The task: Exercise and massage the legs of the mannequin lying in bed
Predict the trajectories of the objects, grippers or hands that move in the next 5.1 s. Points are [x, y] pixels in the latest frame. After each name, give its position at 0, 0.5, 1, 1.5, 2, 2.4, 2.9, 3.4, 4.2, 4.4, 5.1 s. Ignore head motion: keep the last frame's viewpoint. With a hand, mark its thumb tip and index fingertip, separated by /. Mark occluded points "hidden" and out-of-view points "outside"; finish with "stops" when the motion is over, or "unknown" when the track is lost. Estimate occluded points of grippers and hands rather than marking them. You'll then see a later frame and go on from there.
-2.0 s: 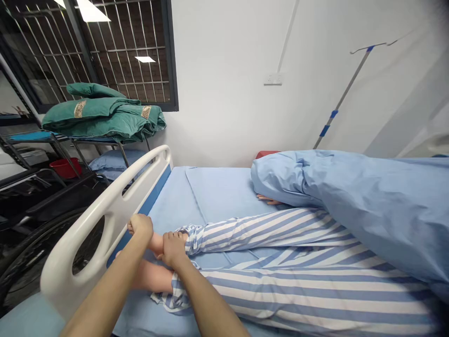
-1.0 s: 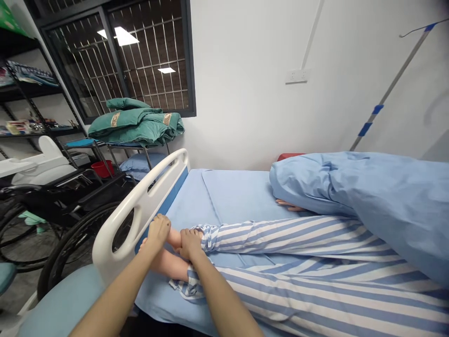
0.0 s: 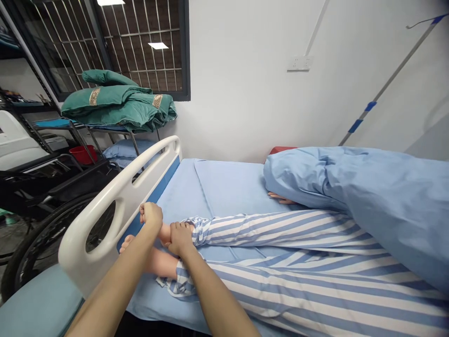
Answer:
mannequin's left foot: [154, 261] [154, 261] [145, 263] [141, 260] stops
left hand: [158, 213]/[153, 218] [155, 215]/[156, 214] [140, 231]/[144, 219] [134, 235]/[136, 241] [144, 232]/[139, 238] [134, 239]/[129, 233] unknown
right hand: [165, 244]/[172, 229] [168, 245]/[172, 230] [166, 245]/[170, 234] [155, 281]/[158, 255] [154, 281]/[163, 255] [154, 284]/[163, 256] [155, 283]/[163, 257] [154, 282]/[163, 255] [153, 284]/[163, 256] [153, 284]/[163, 257] [154, 280]/[163, 254]

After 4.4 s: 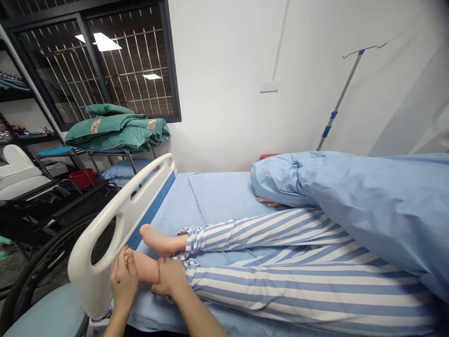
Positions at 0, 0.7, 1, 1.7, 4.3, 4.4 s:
mannequin's left foot: [142, 267] [142, 268] [142, 268] [142, 266] [139, 259] [139, 259]
right hand: [151, 291]/[160, 266] [152, 287]/[160, 263] [151, 289]/[160, 263] [152, 290]/[160, 264] [159, 254]/[162, 237] [159, 253]/[162, 237]

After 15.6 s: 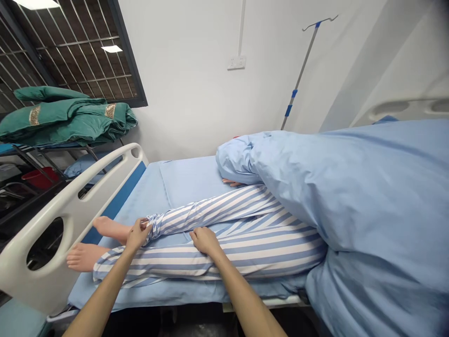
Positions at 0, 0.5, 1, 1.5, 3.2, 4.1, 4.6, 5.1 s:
left hand: [152, 225]/[148, 220] [124, 222]/[120, 221] [138, 213]/[139, 211] [148, 216]/[148, 220] [150, 208]/[153, 214] [163, 201]/[168, 210] [174, 198]/[176, 206] [181, 194]/[181, 202]
right hand: [192, 231]/[195, 238] [193, 230]/[195, 238] [193, 229]/[195, 238] [193, 230]/[197, 241] [156, 195]/[159, 205] [166, 195]/[166, 204] [177, 192]/[177, 200] [187, 192]/[187, 201]

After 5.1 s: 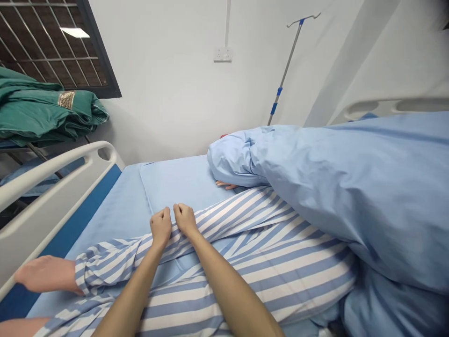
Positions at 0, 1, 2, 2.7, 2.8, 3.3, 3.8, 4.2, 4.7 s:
left hand: [167, 209]/[168, 222] [190, 201]/[195, 210] [205, 199]/[208, 209] [216, 194]/[219, 202] [217, 194]/[220, 203] [226, 184]/[232, 193] [237, 182]/[240, 190] [243, 179]/[247, 189] [247, 181]/[251, 191]
right hand: [176, 207]/[175, 218] [194, 197]/[191, 207] [207, 194]/[206, 200] [218, 187]/[216, 193] [222, 186]/[220, 193] [231, 179]/[229, 188] [242, 175]/[235, 182] [251, 176]/[246, 183] [254, 175]/[248, 182]

